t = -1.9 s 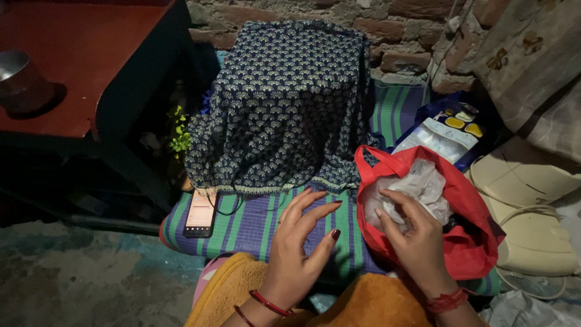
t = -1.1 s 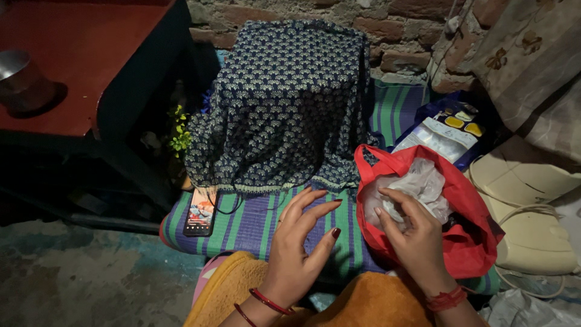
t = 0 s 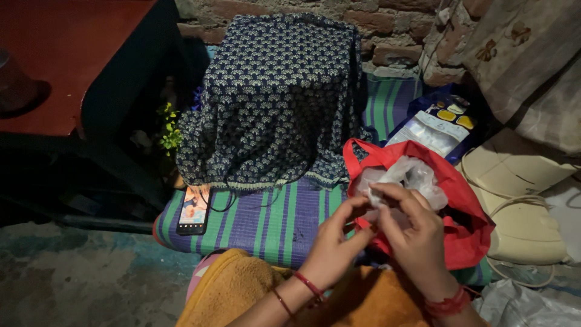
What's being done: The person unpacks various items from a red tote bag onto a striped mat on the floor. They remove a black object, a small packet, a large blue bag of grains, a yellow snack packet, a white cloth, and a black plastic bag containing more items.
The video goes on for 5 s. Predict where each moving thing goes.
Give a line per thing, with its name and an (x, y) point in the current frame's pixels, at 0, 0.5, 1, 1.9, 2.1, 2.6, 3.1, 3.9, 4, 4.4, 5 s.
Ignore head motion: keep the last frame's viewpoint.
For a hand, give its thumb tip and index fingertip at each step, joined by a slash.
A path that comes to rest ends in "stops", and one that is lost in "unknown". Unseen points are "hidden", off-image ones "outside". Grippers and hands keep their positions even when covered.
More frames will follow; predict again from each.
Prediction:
red tote bag: (427, 209) (427, 209) (427, 209) (415, 199) (411, 198) (409, 198) (434, 192) (418, 187) (408, 194) (398, 190) (396, 190)
translucent white plastic bag: (405, 185) (401, 184) (401, 195) (424, 185) (429, 184) (418, 187) (471, 175) (430, 173) (425, 179) (422, 178) (409, 195)
left hand: (370, 232)/(367, 203) (367, 206)/(370, 202) (352, 207)/(358, 192) (342, 177)/(336, 153) (333, 156)/(326, 129) (342, 172)/(340, 175) (383, 144)/(385, 140) (342, 215)/(334, 170) (328, 217)/(320, 173) (335, 216)/(335, 180) (351, 213)/(357, 207)
right hand: (382, 205)/(378, 184) (389, 196)/(379, 196) (420, 214)/(454, 165) (505, 198)/(539, 178) (516, 197)/(537, 182) (496, 195)/(503, 200) (544, 202)/(545, 183) (543, 170)/(534, 176) (566, 166)/(557, 165) (380, 202)/(398, 170) (409, 193)/(402, 191)

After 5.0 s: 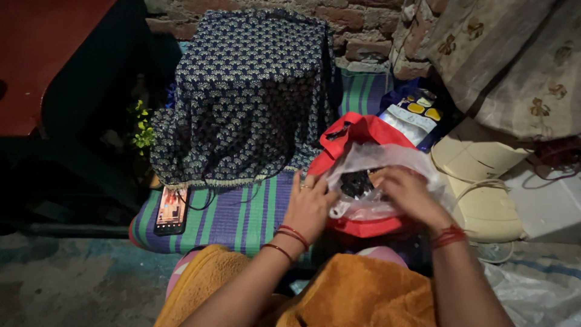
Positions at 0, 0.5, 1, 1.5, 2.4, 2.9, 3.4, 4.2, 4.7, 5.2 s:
translucent white plastic bag: (383, 182) (379, 174) (376, 181) (380, 174) (363, 183) (373, 181) (380, 185) (374, 186) (381, 186) (379, 187)
small black plastic bag: (356, 184) (356, 184) (365, 182) (376, 178) (307, 155) (260, 180) (260, 187) (273, 192) stops
left hand: (330, 202)/(335, 196) (314, 208)/(324, 195) (313, 211)/(323, 195) (327, 217)/(330, 190) (305, 178)/(297, 168) (258, 195)/(252, 186) (258, 204)/(253, 195) (264, 211)/(253, 197) (307, 201)/(310, 188) (322, 218)/(320, 194)
right hand: (383, 181)/(377, 179) (376, 167)/(381, 167) (350, 187)/(353, 177) (403, 168)/(393, 164) (388, 165)/(382, 162) (358, 186)/(360, 179) (381, 190)/(389, 172) (368, 185)/(379, 162) (357, 188)/(357, 175) (376, 176)/(381, 158)

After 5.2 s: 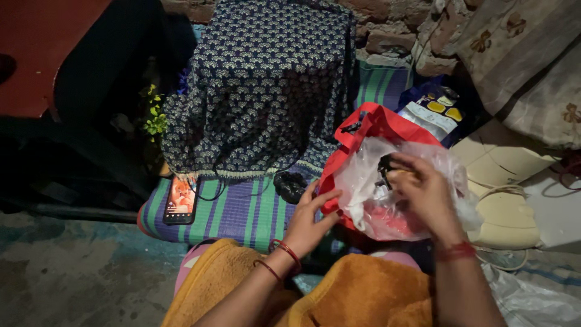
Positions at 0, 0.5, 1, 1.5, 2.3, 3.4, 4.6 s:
red tote bag: (386, 173) (395, 183) (456, 177) (427, 185) (414, 188) (356, 187) (258, 167)
translucent white plastic bag: (401, 189) (397, 187) (477, 176) (450, 191) (439, 189) (365, 178) (277, 170)
small black plastic bag: (290, 186) (290, 186) (290, 186) (290, 186) (324, 170) (274, 185) (179, 120)
left hand: (339, 217)/(338, 192) (325, 191)/(322, 168) (384, 163)/(383, 126) (348, 183)/(348, 163) (316, 159)/(326, 165) (273, 174)/(281, 178) (172, 103)/(184, 105)
right hand: (398, 177)/(404, 158) (460, 176)/(459, 169) (555, 164)/(564, 154) (503, 179)/(505, 172) (481, 185)/(487, 178) (419, 143)/(418, 127) (322, 151)/(318, 144)

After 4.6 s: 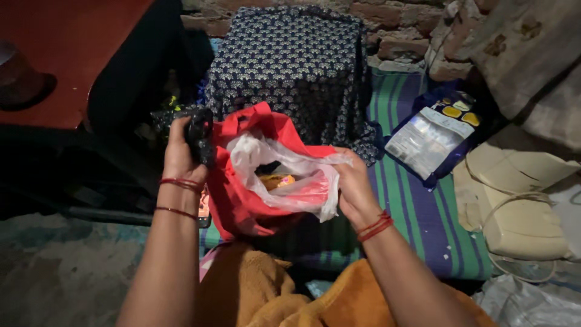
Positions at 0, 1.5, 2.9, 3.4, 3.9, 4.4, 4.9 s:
translucent white plastic bag: (286, 177) (288, 167) (279, 176) (274, 174) (270, 184) (262, 176) (262, 176)
small black plastic bag: (192, 130) (387, 218) (362, 179) (397, 177) (411, 208) stops
left hand: (187, 113)/(198, 116) (303, 177)/(289, 148) (296, 204)/(288, 181) (290, 212)/(282, 183) (283, 212)/(276, 211) (256, 196)/(255, 183) (251, 183)/(242, 185)
right hand: (331, 158)/(327, 151) (388, 201)/(389, 203) (345, 219)/(340, 202) (372, 220)/(389, 192) (347, 232)/(355, 212) (346, 229)/(345, 217) (345, 228)/(344, 217)

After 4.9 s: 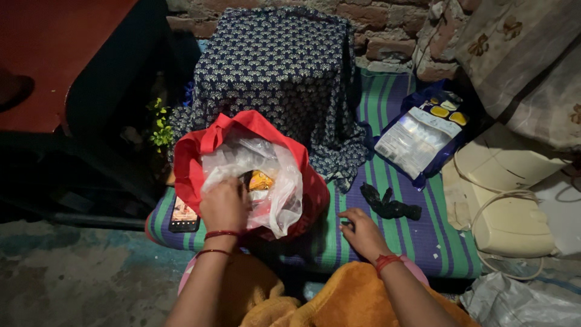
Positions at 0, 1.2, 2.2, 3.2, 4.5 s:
small dark jeera packet: (245, 183) (314, 192) (328, 181) (322, 199) (407, 206)
left hand: (245, 184)/(236, 187) (282, 176)/(283, 174) (307, 193)/(297, 173) (313, 189)/(315, 180) (293, 187)/(292, 165)
right hand: (340, 226)/(339, 216) (330, 188)/(327, 172) (339, 191)/(343, 172) (328, 204)/(326, 184) (414, 211)/(412, 207)

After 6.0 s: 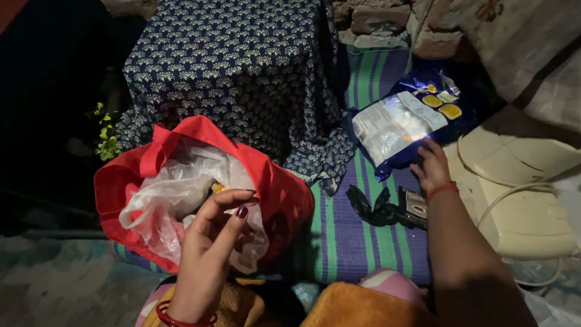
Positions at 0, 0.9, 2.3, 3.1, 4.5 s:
small dark jeera packet: (415, 208) (415, 208) (415, 208) (415, 208) (403, 206)
large blue makhana bag: (410, 120) (398, 102) (405, 169) (411, 140) (360, 66)
right hand: (421, 150)/(423, 142) (389, 111)/(384, 105) (459, 186)/(458, 192) (444, 80)/(489, 81) (386, 199)/(400, 185)

